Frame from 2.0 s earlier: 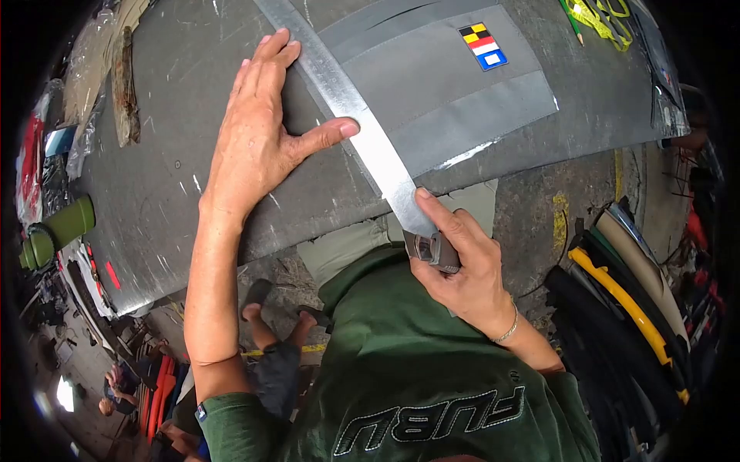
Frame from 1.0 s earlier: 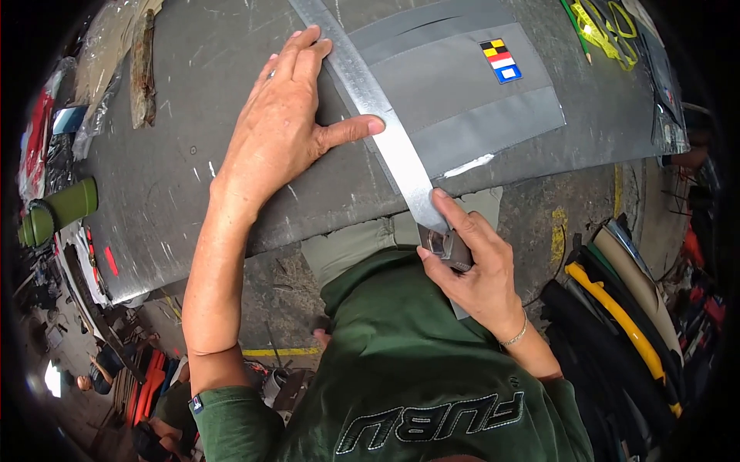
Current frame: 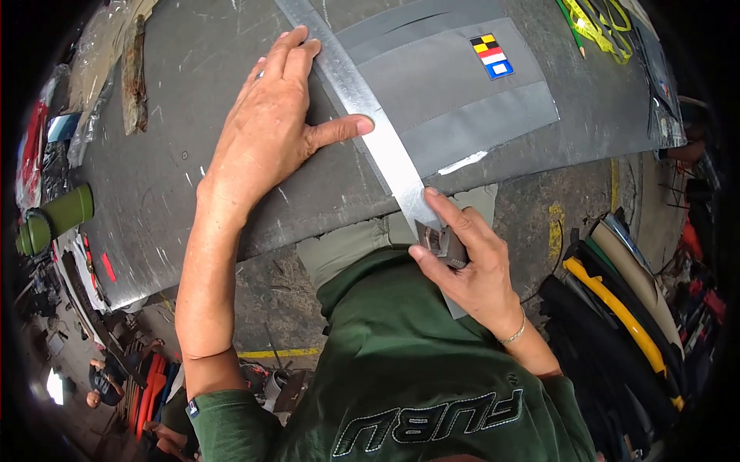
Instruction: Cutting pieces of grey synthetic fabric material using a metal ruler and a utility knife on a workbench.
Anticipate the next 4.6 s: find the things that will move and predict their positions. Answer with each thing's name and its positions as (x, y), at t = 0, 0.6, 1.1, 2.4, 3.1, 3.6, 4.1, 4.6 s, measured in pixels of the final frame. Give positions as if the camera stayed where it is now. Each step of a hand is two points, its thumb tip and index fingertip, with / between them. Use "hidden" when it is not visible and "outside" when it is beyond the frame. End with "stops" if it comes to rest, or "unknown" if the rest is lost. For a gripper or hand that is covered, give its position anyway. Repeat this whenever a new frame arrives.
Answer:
black and red utility knife: (453, 251) (451, 138) (386, 84) (382, 81) (515, 52) outside (330, 7) (329, 12)
left hand: (360, 126)/(313, 42) (370, 128)/(339, 56) (373, 127)/(343, 57) (371, 130)/(346, 57) (376, 129)/(346, 58) (371, 129)/(344, 62) (369, 133)/(345, 66) (370, 136)/(346, 66)
right hand: (434, 254)/(435, 191) (462, 159)/(460, 97) (416, 109)/(381, 50) (420, 104)/(377, 54) (592, 62)/(461, 6) outside outside outside

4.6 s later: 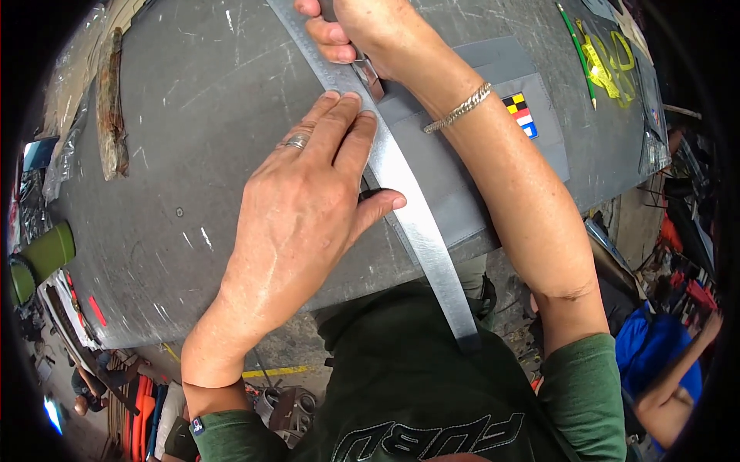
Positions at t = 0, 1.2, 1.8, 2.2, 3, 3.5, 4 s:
long metal ruler: (388, 165) (382, 166) (375, 145) (468, 56) (530, 35) stops
black and red utility knife: (350, 46) (352, 66) (506, 314) (572, 220) (625, 134) stops
grey fabric panel with flag patch: (459, 148) (459, 148) (459, 148) (449, 135) (464, 154) (449, 152) (450, 138)
left hand: (394, 199)/(371, 119) (388, 199)/(367, 121) (387, 179)/(362, 122) (365, 112)/(310, 52) (375, 77)/(365, 49) (370, 81)/(359, 56) (339, 97)/(334, 72)
right hand: outside/(319, 7) outside (439, 292)/(486, 243) (546, 206)/(575, 192) (429, 91)/(423, 54) (494, 32)/(488, 33) unknown

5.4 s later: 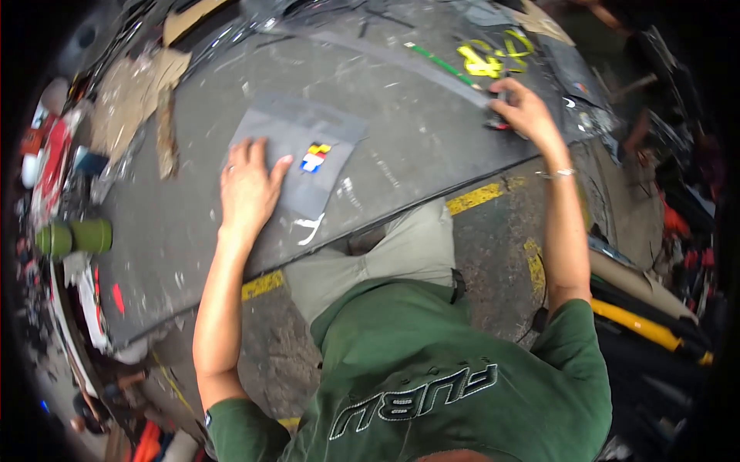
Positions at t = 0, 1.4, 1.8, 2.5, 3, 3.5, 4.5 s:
long metal ruler: (414, 64) (394, 100) (400, 121) (369, 159) (369, 169) stops
black and red utility knife: (504, 112) (514, 187) (494, 201) (460, 260) (442, 229) (436, 230) (429, 205)
grey fabric panel with flag patch: (291, 167) (296, 185) (310, 179) (324, 172) stops
left hand: (289, 160)/(265, 140) (286, 179)/(279, 145) (308, 179)/(286, 140) (320, 180)/(289, 140) (346, 139)/(326, 103) (349, 149)/(325, 109) (356, 160)/(328, 108)
right hand: (498, 104)/(497, 87) (519, 202)/(525, 194) (487, 206)/(495, 215) (442, 266)/(449, 274) (424, 245)/(415, 245) (419, 244)/(412, 245) (411, 222)/(405, 235)

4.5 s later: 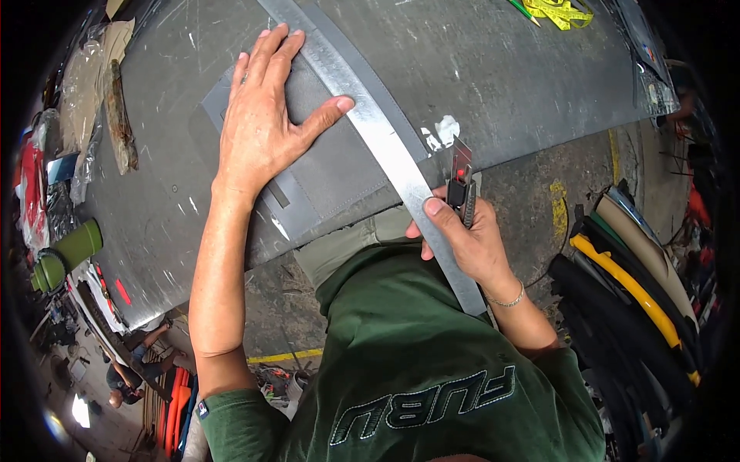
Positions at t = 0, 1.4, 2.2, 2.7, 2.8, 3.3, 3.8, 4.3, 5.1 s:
long metal ruler: (372, 126) (375, 127) (372, 119) (365, 112) (366, 110) (367, 111) (364, 109) (365, 112) (380, 129)
black and red utility knife: (461, 193) (462, 190) (464, 191) (461, 187) (460, 190) (461, 191) (460, 192) (457, 183) (449, 169)
right hand: (433, 198)/(424, 209) (433, 198)/(426, 205) (434, 198)/(429, 211) (435, 196)/(426, 210) (434, 198)/(426, 211) (435, 197)/(427, 214) (435, 198)/(427, 217) (431, 195)/(424, 207) (426, 182)/(415, 185)

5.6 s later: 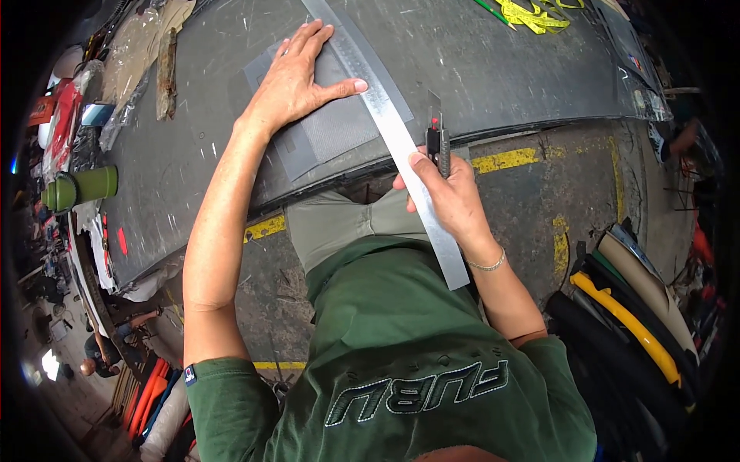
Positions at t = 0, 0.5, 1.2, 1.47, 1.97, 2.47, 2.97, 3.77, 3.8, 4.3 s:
black and red utility knife: (438, 146) (438, 146) (438, 145) (438, 146) (438, 146) (446, 148) (494, 150) (385, 56) stops
right hand: (416, 154)/(407, 162) (416, 153)/(407, 165) (415, 153)/(406, 167) (416, 153)/(406, 166) (416, 154)/(405, 167) (428, 148)/(417, 160) (491, 165)/(496, 141) (392, 61)/(379, 24) (392, 60)/(378, 23) (393, 62)/(375, 29)

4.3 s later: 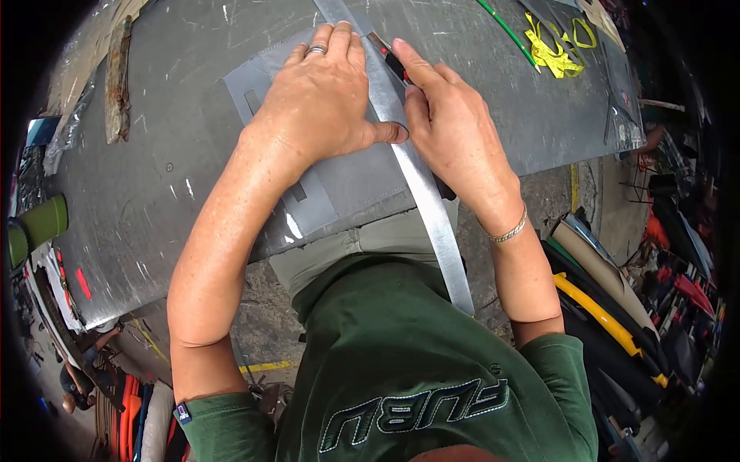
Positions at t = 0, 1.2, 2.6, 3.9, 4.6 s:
long metal ruler: (395, 129) (401, 136) (412, 154) (402, 151) (404, 152)
black and red utility knife: (409, 84) (419, 93) (535, 179) (410, 93) (415, 101)
left hand: (384, 128)/(354, 31) (397, 131)/(356, 41) (395, 125)/(349, 30) (390, 128)/(335, 30) (394, 132)/(342, 30)
right hand: (421, 93)/(404, 47) (433, 104)/(407, 61) (548, 207)/(548, 171) outside/(386, 30) outside/(392, 33)

